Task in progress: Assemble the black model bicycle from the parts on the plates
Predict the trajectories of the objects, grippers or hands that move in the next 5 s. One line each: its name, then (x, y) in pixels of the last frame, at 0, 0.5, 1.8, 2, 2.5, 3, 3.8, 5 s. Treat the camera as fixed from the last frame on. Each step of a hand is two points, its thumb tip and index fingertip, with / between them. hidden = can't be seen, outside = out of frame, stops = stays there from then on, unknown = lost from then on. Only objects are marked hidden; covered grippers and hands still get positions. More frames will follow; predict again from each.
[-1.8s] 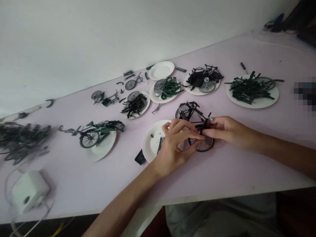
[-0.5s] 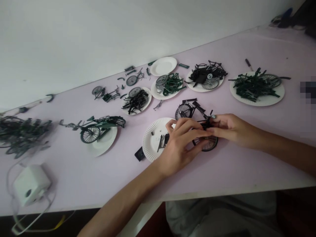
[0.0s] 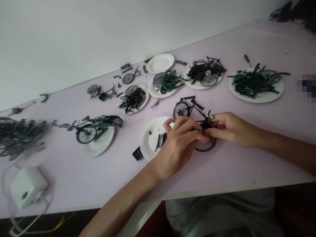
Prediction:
left hand: (201, 137)/(207, 143) (203, 137)/(208, 140) (207, 141)/(207, 144) (206, 140)/(207, 142) (206, 141)/(206, 142) (207, 142)/(207, 141) (203, 143)/(205, 144) (204, 143)/(208, 146)
right hand: (202, 131)/(199, 132) (203, 131)/(195, 128) (203, 136)/(197, 131) (203, 133)/(199, 132) (202, 133)/(201, 135) (204, 135)/(197, 132) (203, 134)/(200, 136) (204, 139)/(204, 138)

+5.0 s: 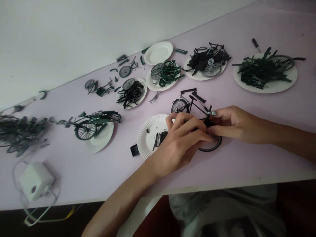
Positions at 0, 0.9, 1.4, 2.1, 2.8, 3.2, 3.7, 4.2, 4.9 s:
left hand: (206, 138)/(210, 141) (206, 137)/(210, 141) (203, 134)/(210, 138) (212, 139)/(210, 136) (201, 135)/(211, 142) (207, 135)/(208, 140) (210, 138)/(206, 139) (210, 139)/(213, 140) (209, 133)/(218, 127)
right hand: (206, 134)/(206, 133) (205, 133)/(205, 132) (205, 132)/(203, 130) (205, 129)/(205, 130) (205, 130)/(205, 132) (204, 131)/(206, 130) (203, 131)/(203, 130) (203, 131)/(203, 130) (207, 126)/(204, 127)

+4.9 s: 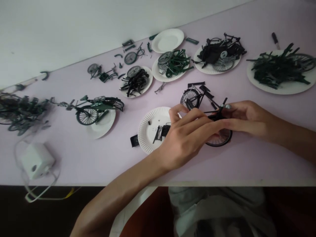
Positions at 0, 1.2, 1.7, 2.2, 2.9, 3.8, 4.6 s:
black model bicycle: (207, 112) (203, 115) (200, 105) stops
black plastic cargo box: (166, 130) (166, 130) (166, 130) (167, 130) (166, 107) (211, 131) (212, 125)
flat black plastic box lid: (135, 141) (135, 141) (135, 141) (135, 141) (135, 141) (135, 141) (170, 112)
left hand: (217, 130)/(229, 124) (154, 100)/(158, 102) (170, 123)/(170, 114) (174, 136)/(173, 127) (166, 106)/(167, 98) (133, 149)/(131, 134) (165, 117)/(171, 116)
right hand: (215, 122)/(211, 123) (214, 131)/(209, 127) (216, 116)/(212, 99) (220, 108)/(216, 95) (223, 112)/(216, 105) (212, 139)/(204, 122) (213, 135)/(203, 121)

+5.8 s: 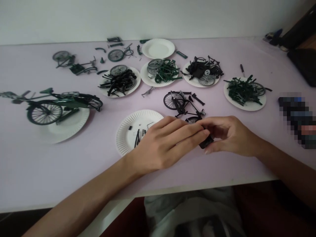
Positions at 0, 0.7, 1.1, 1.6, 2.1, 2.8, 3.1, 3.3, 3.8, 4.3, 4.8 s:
black plastic cargo box: (206, 141) (206, 150) (205, 149) (196, 134) (200, 128) (201, 132) (201, 132) (202, 131) (203, 133) (203, 139) (201, 136)
flat black plastic box lid: hidden hidden hidden (192, 131) (197, 127) (199, 130) (199, 130) (200, 130) (202, 131) (202, 139) (200, 135)
left hand: (194, 141)/(206, 132) (200, 149)/(212, 143) (199, 149)/(212, 141) (197, 139)/(207, 129) (196, 135)/(197, 122) (195, 137)/(201, 126) (204, 141)/(204, 127) (206, 143)/(203, 126) (201, 137)/(200, 128) (204, 151)/(205, 135) (198, 142)/(197, 133)
right hand: (202, 155)/(189, 127) (205, 160)/(190, 138) (204, 156)/(190, 138) (197, 145)/(196, 142) (199, 135)/(192, 134) (202, 138)/(194, 129) (202, 137)/(194, 128) (203, 136)/(196, 126) (204, 139)/(197, 127) (201, 151)/(191, 135) (199, 145)/(188, 129)

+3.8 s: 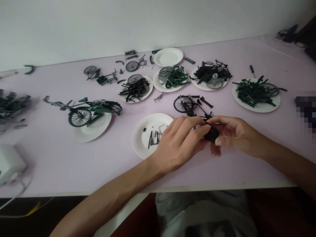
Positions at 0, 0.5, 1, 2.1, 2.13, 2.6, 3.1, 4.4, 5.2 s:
flat black plastic box lid: (210, 133) (210, 140) (209, 136) (209, 134) (209, 134) (209, 134) (209, 134) (208, 136) (209, 134)
left hand: (209, 138)/(209, 130) (213, 152)/(213, 137) (207, 143)/(206, 134) (207, 142)/(203, 134) (207, 142)/(203, 134) (207, 142)/(204, 136) (206, 140)/(203, 135) (205, 134)/(198, 136) (207, 142)/(203, 133)
right hand: (213, 140)/(206, 129) (209, 151)/(200, 136) (207, 146)/(197, 131) (211, 141)/(197, 129) (211, 141)/(197, 129) (211, 141)/(199, 132) (211, 140)/(202, 132) (209, 142)/(204, 127) (209, 141)/(205, 131)

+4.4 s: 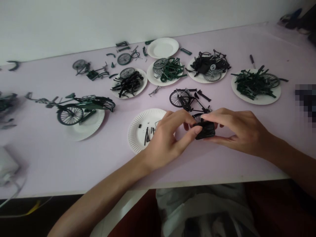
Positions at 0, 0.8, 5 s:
black model bicycle: (193, 107) (193, 107) (192, 118)
black plastic cargo box: (206, 129) (207, 130) (215, 102)
flat black plastic box lid: (205, 131) (206, 128) (214, 100)
left hand: (202, 128)/(195, 131) (204, 137)/(200, 127) (191, 125)/(188, 118)
right hand: (207, 137)/(201, 121) (207, 136)/(202, 126) (213, 121)/(204, 121)

